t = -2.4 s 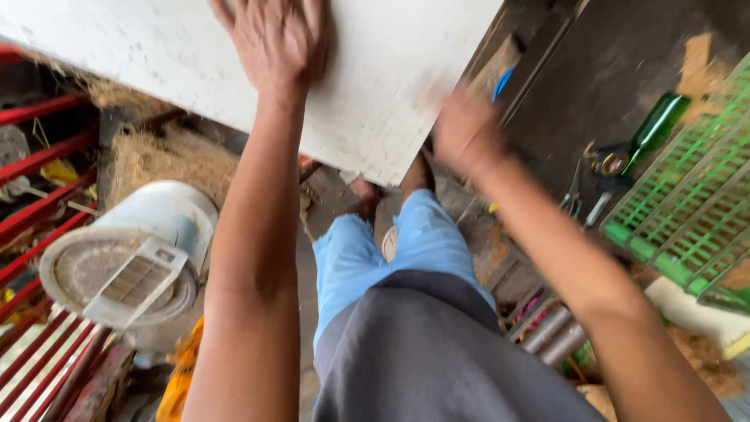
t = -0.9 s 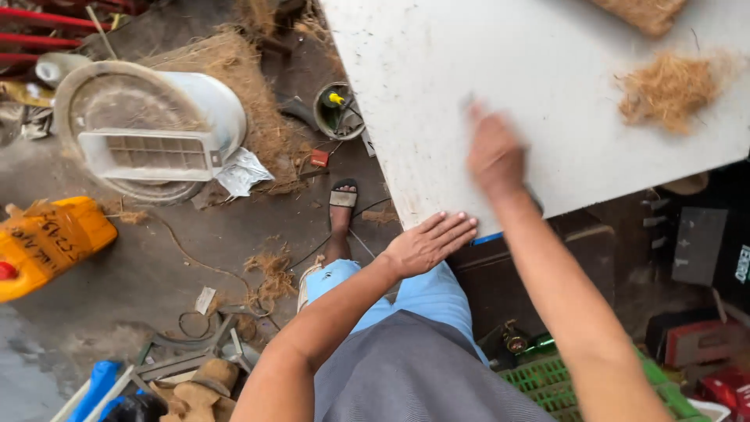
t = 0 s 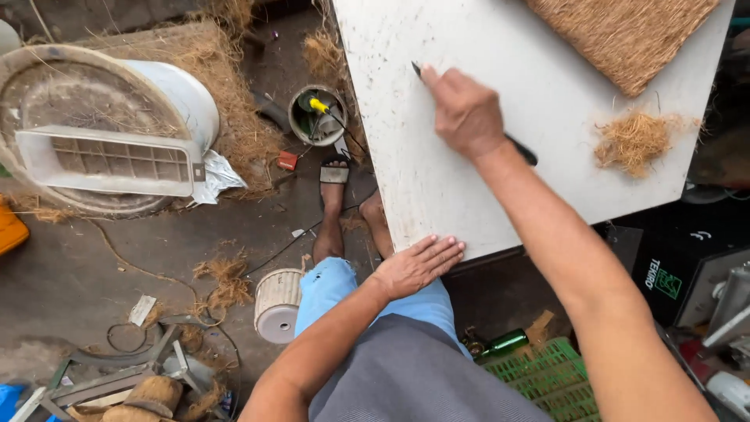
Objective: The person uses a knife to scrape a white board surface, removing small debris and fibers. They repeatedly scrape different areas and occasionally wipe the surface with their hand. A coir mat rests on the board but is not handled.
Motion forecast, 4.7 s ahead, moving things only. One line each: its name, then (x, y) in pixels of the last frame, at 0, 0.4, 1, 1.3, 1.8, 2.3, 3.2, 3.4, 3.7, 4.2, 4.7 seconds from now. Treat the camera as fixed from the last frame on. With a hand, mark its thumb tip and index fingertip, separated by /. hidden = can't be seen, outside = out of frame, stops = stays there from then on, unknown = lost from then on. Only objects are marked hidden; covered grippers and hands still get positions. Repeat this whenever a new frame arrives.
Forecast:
black-handled knife: (473, 115) (467, 107) (429, 143) (434, 122) (432, 127) (481, 74) (451, 38) (437, 81) (407, 144) (531, 228) (480, 288)
left hand: (436, 271)/(462, 259) (437, 272)/(462, 259) (439, 274)/(463, 259) (438, 275)/(461, 259) (433, 273)/(460, 260) (433, 272)/(460, 260) (435, 272)/(460, 257) (435, 275)/(460, 261) (436, 279)/(461, 262) (458, 137)/(465, 75) (491, 221)/(512, 183)
right hand: (460, 87)/(434, 57) (443, 84)/(425, 60) (415, 101)/(404, 92) (406, 91)/(387, 77) (419, 82)/(404, 72) (447, 56)/(433, 22) (442, 8)/outside (416, 35)/(395, 18) (391, 97)/(372, 89) (547, 201)/(556, 189) (505, 259)/(511, 252)

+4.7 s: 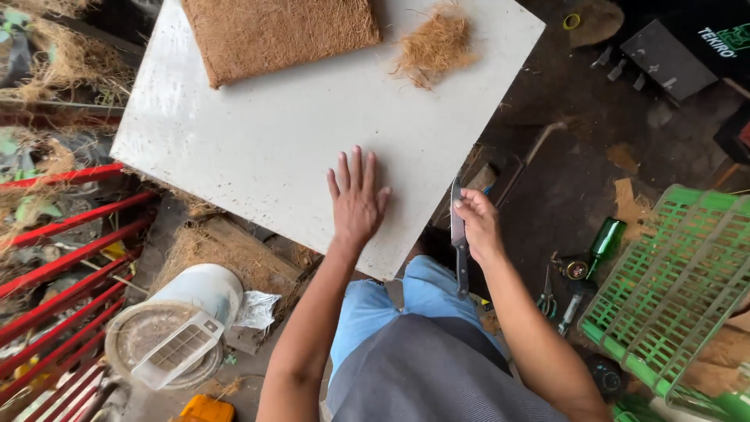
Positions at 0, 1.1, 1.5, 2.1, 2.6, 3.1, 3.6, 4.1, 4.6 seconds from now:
black-handled knife: (458, 237) (501, 249) (497, 199) (474, 209) (499, 223) (543, 143) (493, 227) (485, 228) (482, 214)
left hand: (395, 196)/(381, 160) (419, 165)/(422, 135) (410, 158)/(399, 121) stops
right hand: (456, 200)/(459, 189) (490, 231)/(490, 225) (467, 193)/(474, 184) (461, 198)/(455, 202) (500, 183)/(497, 187) (542, 155)/(535, 149) (490, 215)/(487, 197) (484, 227)/(476, 206) (482, 209)/(479, 188)

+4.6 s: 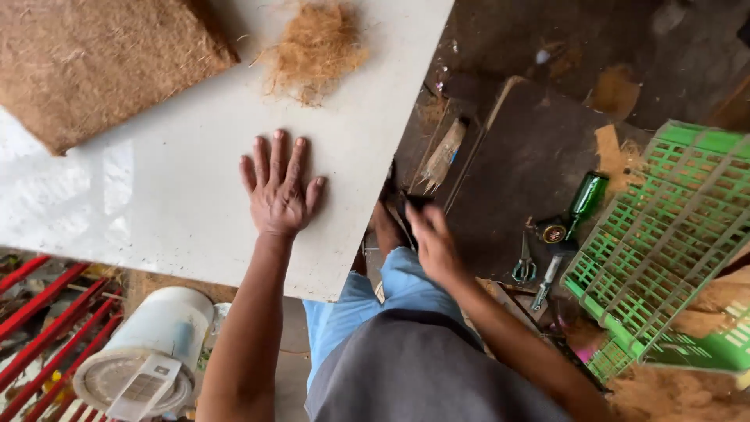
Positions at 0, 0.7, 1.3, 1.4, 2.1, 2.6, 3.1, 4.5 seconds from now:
black-handled knife: (416, 225) (511, 70) (430, 124) (480, 77) (531, 76) (297, 171) (216, 253) (187, 243)
left hand: (319, 183)/(298, 142) (319, 181)/(298, 142) (319, 183)/(296, 145) (318, 183)/(295, 144) (320, 176)/(300, 139) (325, 197)/(299, 158) (335, 256)/(331, 233) (351, 248)/(335, 220)
right hand: (418, 218)/(410, 196) (500, 64)/(499, 66) (424, 111)/(430, 124) (459, 84)/(459, 94) (538, 80)/(532, 72) (281, 167)/(281, 152) (198, 251)/(175, 254) (176, 243)/(156, 249)

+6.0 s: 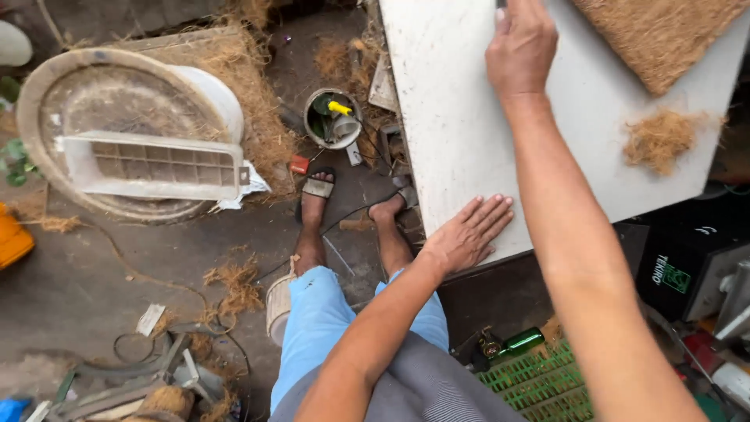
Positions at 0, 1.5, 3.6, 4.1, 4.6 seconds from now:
black-handled knife: (504, 18) (475, 13) hidden hidden hidden
right hand: (490, 29)/(476, 10) outside unknown

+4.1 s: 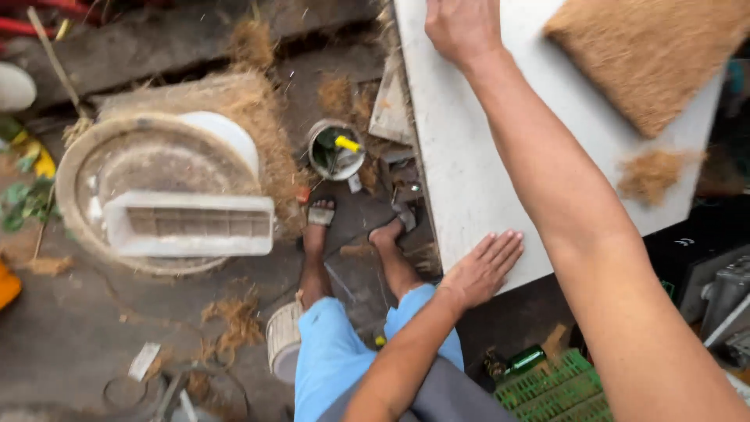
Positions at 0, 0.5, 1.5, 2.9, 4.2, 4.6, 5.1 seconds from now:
black-handled knife: hidden hidden (501, 47) (489, 44) (487, 99) (482, 59) (472, 102)
right hand: (451, 13)/(456, 15) (420, 9)/(424, 20) outside (476, 39)/(464, 18) (468, 74)/(440, 62) (460, 73)/(444, 52) (463, 81)/(453, 55)

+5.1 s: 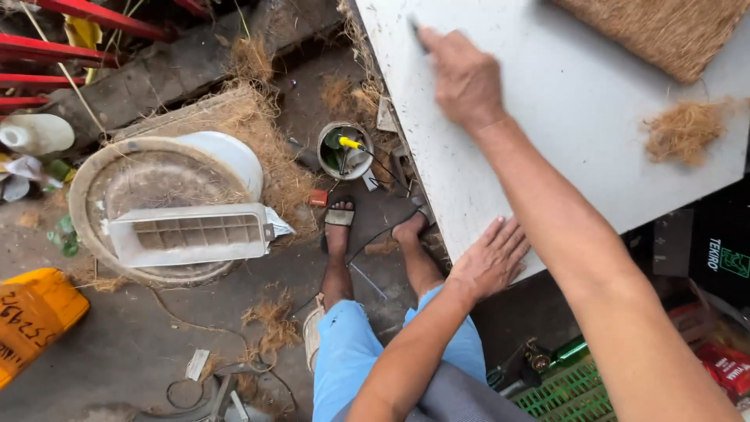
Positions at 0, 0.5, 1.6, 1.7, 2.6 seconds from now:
black-handled knife: (455, 76) (471, 138) (558, 202) (556, 202) hidden
left hand: (523, 264)/(533, 233) (522, 265)/(534, 230) (469, 146)/(448, 82) (461, 208)/(444, 150) (437, 324)/(454, 285)
right hand: (443, 55)/(426, 27) (439, 116)/(407, 114) (573, 163)/(573, 149) (573, 167)/(573, 151) unknown

